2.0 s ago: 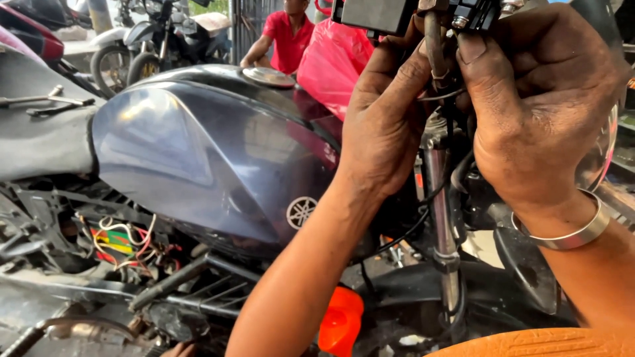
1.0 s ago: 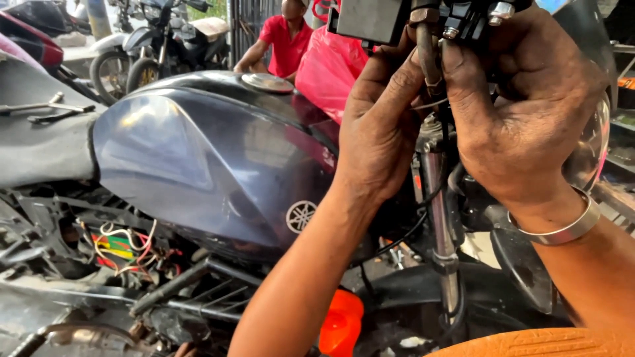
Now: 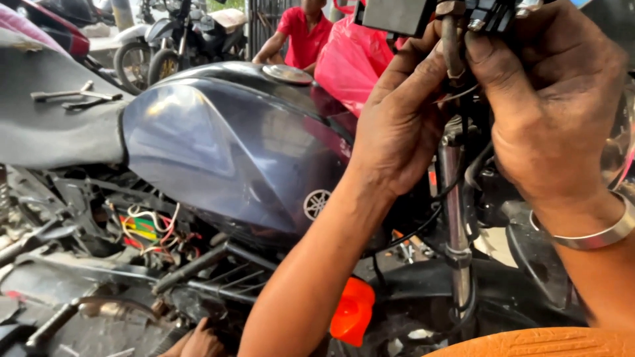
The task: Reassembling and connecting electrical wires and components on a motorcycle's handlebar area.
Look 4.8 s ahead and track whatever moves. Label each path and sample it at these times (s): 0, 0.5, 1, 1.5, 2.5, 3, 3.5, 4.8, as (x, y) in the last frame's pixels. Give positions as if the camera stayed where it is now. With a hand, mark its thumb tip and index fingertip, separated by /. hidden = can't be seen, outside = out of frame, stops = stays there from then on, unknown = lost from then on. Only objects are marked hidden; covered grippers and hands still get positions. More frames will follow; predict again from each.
left hand: (440, 56)/(442, 27) (452, 47)/(454, 50) (447, 41)/(453, 32) (444, 43)/(443, 44) (436, 59)/(443, 33) (437, 50)/(445, 30) (438, 48)/(445, 33) (439, 78)/(443, 51)
right hand: (472, 36)/(495, 48) (474, 36)/(492, 37) (495, 30)/(514, 27) (492, 31)/(503, 29) (474, 40)/(493, 42) (484, 26)/(486, 37) (483, 21)/(491, 39) (495, 26)/(502, 28)

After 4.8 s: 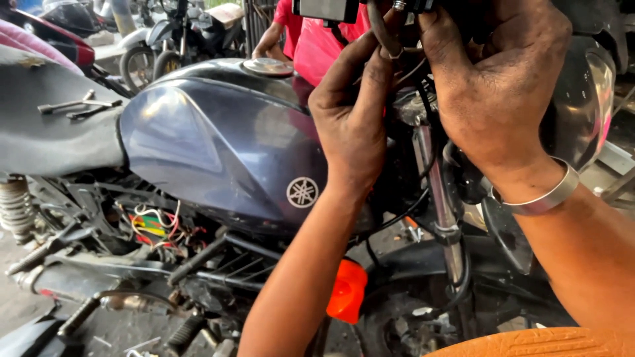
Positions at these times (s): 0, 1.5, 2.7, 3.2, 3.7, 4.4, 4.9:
thin black electrical wire with terminals: (415, 68) (413, 79) (413, 77) (416, 65) (426, 66) (431, 67) (433, 68)
left hand: (382, 55)/(386, 28) (367, 76)/(392, 27) (361, 88)/(388, 33) (365, 98)/(389, 33) (391, 38)/(407, 22) (408, 19)/(400, 29) (418, 18)/(412, 43)
right hand: outside/(427, 1) (407, 9)/(418, 28) (404, 17)/(406, 25) (418, 4)/(413, 18) (457, 42)/(449, 37) (453, 43)/(447, 47) (449, 44)/(447, 51)

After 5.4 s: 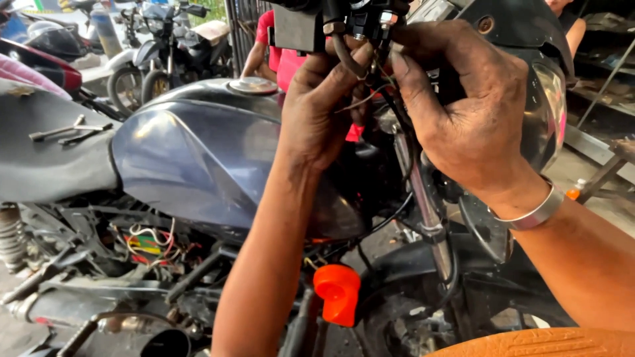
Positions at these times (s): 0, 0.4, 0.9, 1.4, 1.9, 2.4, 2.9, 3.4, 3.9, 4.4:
thin black electrical wire with terminals: (382, 87) (376, 90) (371, 93) (369, 96) (369, 97) (369, 93) (372, 95) (371, 93) (376, 89) (377, 90)
left hand: (363, 56)/(366, 55) (361, 60)/(360, 49) (355, 65)/(348, 47) (351, 76)/(349, 70) (321, 107)/(321, 85) (320, 106)/(317, 82) (322, 96)/(328, 56) (319, 107)/(329, 67) (317, 106)/(328, 66) (333, 97)/(338, 56)
right hand: (395, 55)/(397, 42) (378, 45)/(384, 49) (361, 37)/(378, 51) (356, 43)/(360, 46) (360, 46)/(362, 55) (361, 48)/(356, 54) (369, 52)/(360, 51) (349, 51)/(372, 47) (366, 36)/(383, 58) (366, 39)/(371, 57)

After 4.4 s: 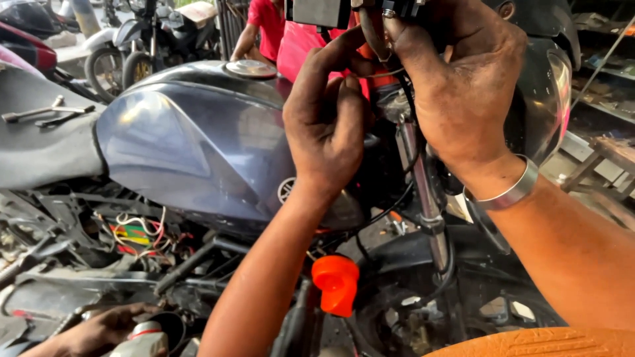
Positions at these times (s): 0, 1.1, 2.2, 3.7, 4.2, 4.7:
left hand: (349, 79)/(360, 34) (471, 45)/(452, 55) (424, 28)/(420, 39) (431, 27)/(439, 52) (417, 45)/(444, 66) (413, 80)/(418, 102)
right hand: (391, 16)/(395, 35) outside (451, 6)/(437, 26) unknown

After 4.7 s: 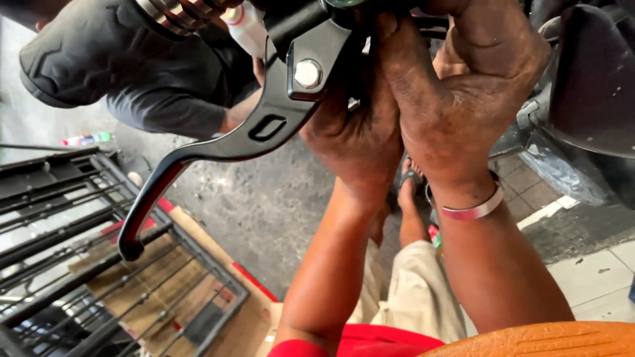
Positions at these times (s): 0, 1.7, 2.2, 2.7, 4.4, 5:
left hand: (377, 55)/(375, 73) (382, 173)/(379, 152) (376, 204)/(368, 181) (357, 219)/(355, 199) outside (396, 236)/(389, 234)

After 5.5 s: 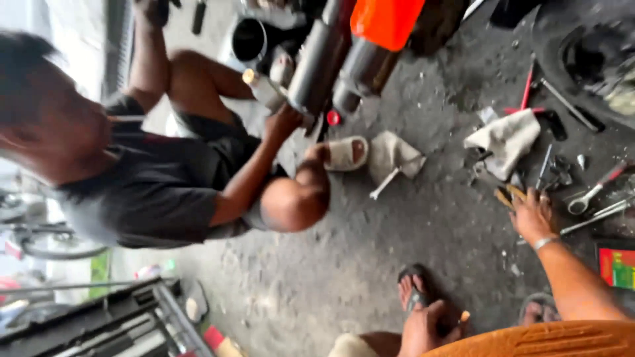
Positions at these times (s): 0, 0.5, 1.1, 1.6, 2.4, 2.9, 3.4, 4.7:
yellow-handled pliers: (504, 191) (583, 339) outside hidden hidden hidden hidden hidden
off-white cloth rag: (504, 139) (515, 208) outside outside hidden hidden hidden hidden
left hand: (462, 325)/(448, 322) outside unknown
right hand: (506, 217)/(513, 197) (573, 309)/(562, 317) outside outside unknown

